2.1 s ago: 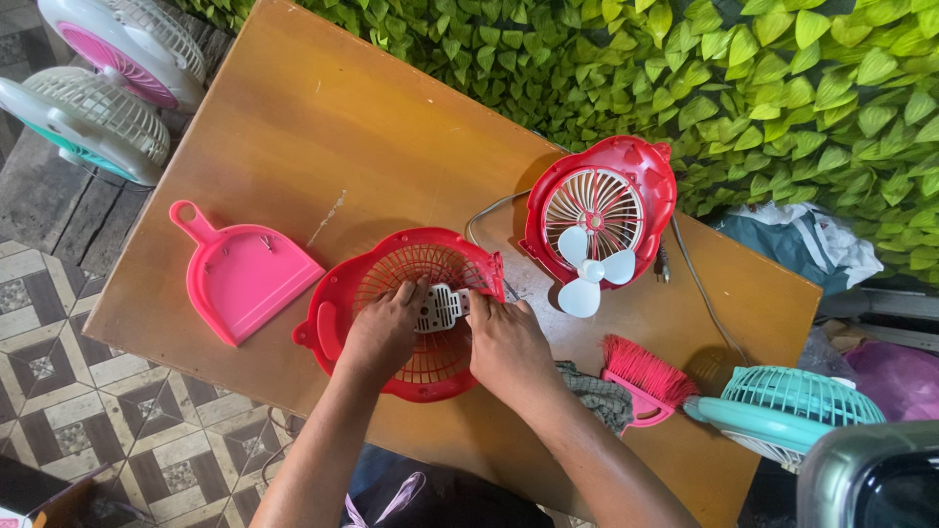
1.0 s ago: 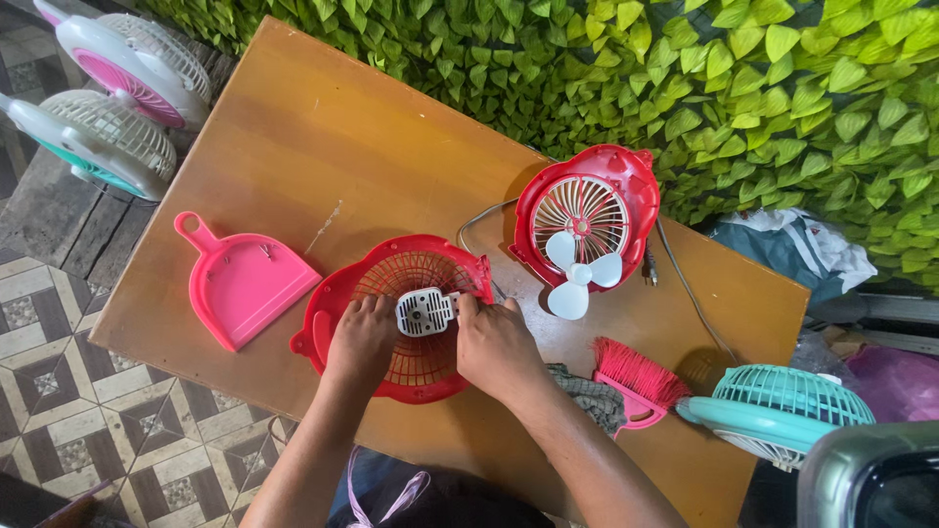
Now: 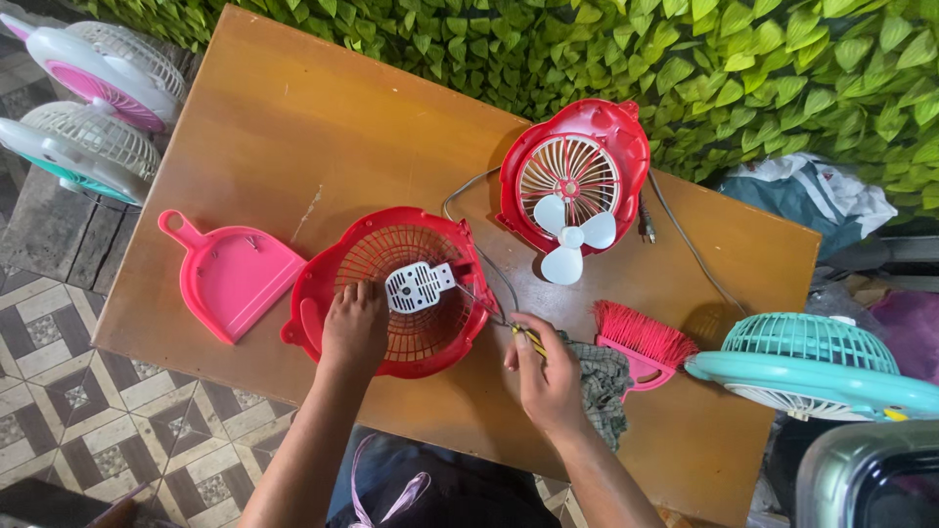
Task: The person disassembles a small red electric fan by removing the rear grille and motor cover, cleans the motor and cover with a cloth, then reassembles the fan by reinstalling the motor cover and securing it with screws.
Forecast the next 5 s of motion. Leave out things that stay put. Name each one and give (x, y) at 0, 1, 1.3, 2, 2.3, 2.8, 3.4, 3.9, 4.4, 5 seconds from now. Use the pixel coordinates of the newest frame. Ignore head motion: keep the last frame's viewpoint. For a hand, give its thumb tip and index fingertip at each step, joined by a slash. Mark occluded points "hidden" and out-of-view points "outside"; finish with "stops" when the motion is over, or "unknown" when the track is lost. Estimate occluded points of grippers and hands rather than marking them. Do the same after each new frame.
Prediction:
red rear fan grille: (393, 292) (349, 315) (349, 315) (349, 315) (349, 315) (349, 315) (349, 315) (360, 318) stops
yellow and black screwdriver: (528, 337) (493, 391) (485, 394) (477, 395) (483, 394) (464, 417) (372, 385) (346, 332) (349, 331) (351, 325)
left hand: (373, 315)/(373, 287) (245, 278)/(249, 259) (230, 267)/(235, 259) (233, 257)/(229, 256) (224, 285)/(216, 290) (310, 394)/(318, 396) (353, 375)/(366, 380) (306, 361)/(313, 351) (306, 361)/(318, 358) (307, 362)/(318, 363)
right hand: (521, 341)/(515, 322) (487, 383)/(481, 382) (477, 390)/(473, 387) (472, 392)/(470, 387) (476, 392)/(476, 388) (447, 415)/(450, 406) (359, 385)/(363, 373) (356, 341)/(349, 328) (364, 341)/(356, 328) (361, 333)/(354, 323)

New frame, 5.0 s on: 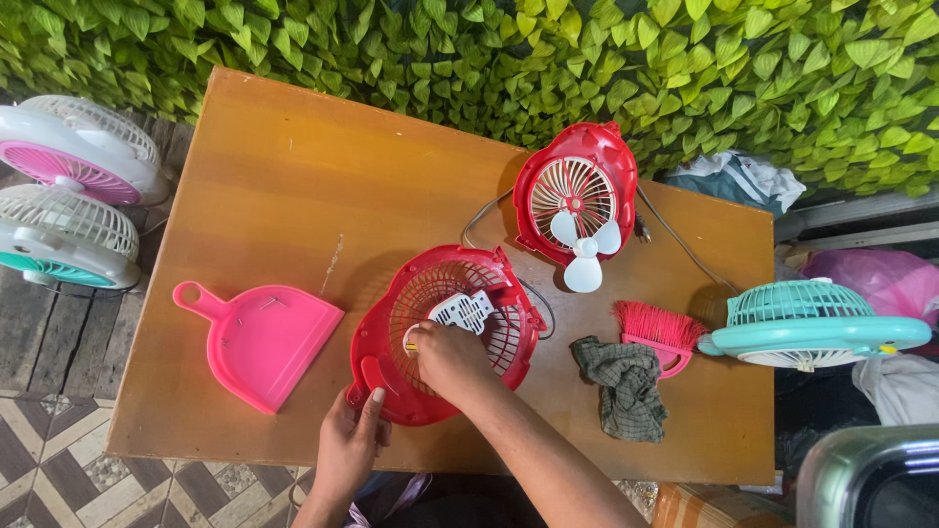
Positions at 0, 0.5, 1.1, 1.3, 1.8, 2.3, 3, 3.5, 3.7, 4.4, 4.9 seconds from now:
yellow and black screwdriver: (412, 346) (412, 349) (411, 352) (411, 354) (410, 355) (409, 359) (416, 362) (414, 359) (415, 355) (450, 352) (445, 348)
right hand: (424, 351)/(414, 344) (424, 354)/(419, 348) (424, 361)/(422, 352) (428, 356)/(419, 345) (424, 356)/(420, 346) (421, 357)/(422, 347) (428, 361)/(418, 349) (429, 358)/(409, 329) (425, 364)/(420, 339) (441, 353)/(451, 345) (436, 352)/(447, 342)

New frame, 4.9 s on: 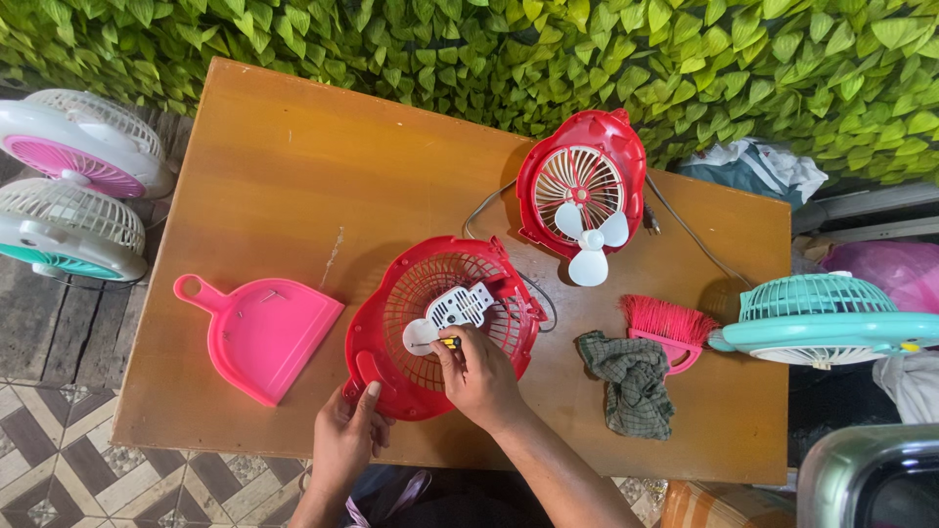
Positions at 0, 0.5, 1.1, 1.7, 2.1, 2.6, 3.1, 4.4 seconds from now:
right hand: (434, 346)/(445, 336) (429, 345)/(444, 335) (436, 335)/(459, 333) (410, 353)/(426, 325) (395, 355)/(408, 344) (399, 366)/(417, 344) (401, 359)/(405, 325) (398, 370)/(407, 336)

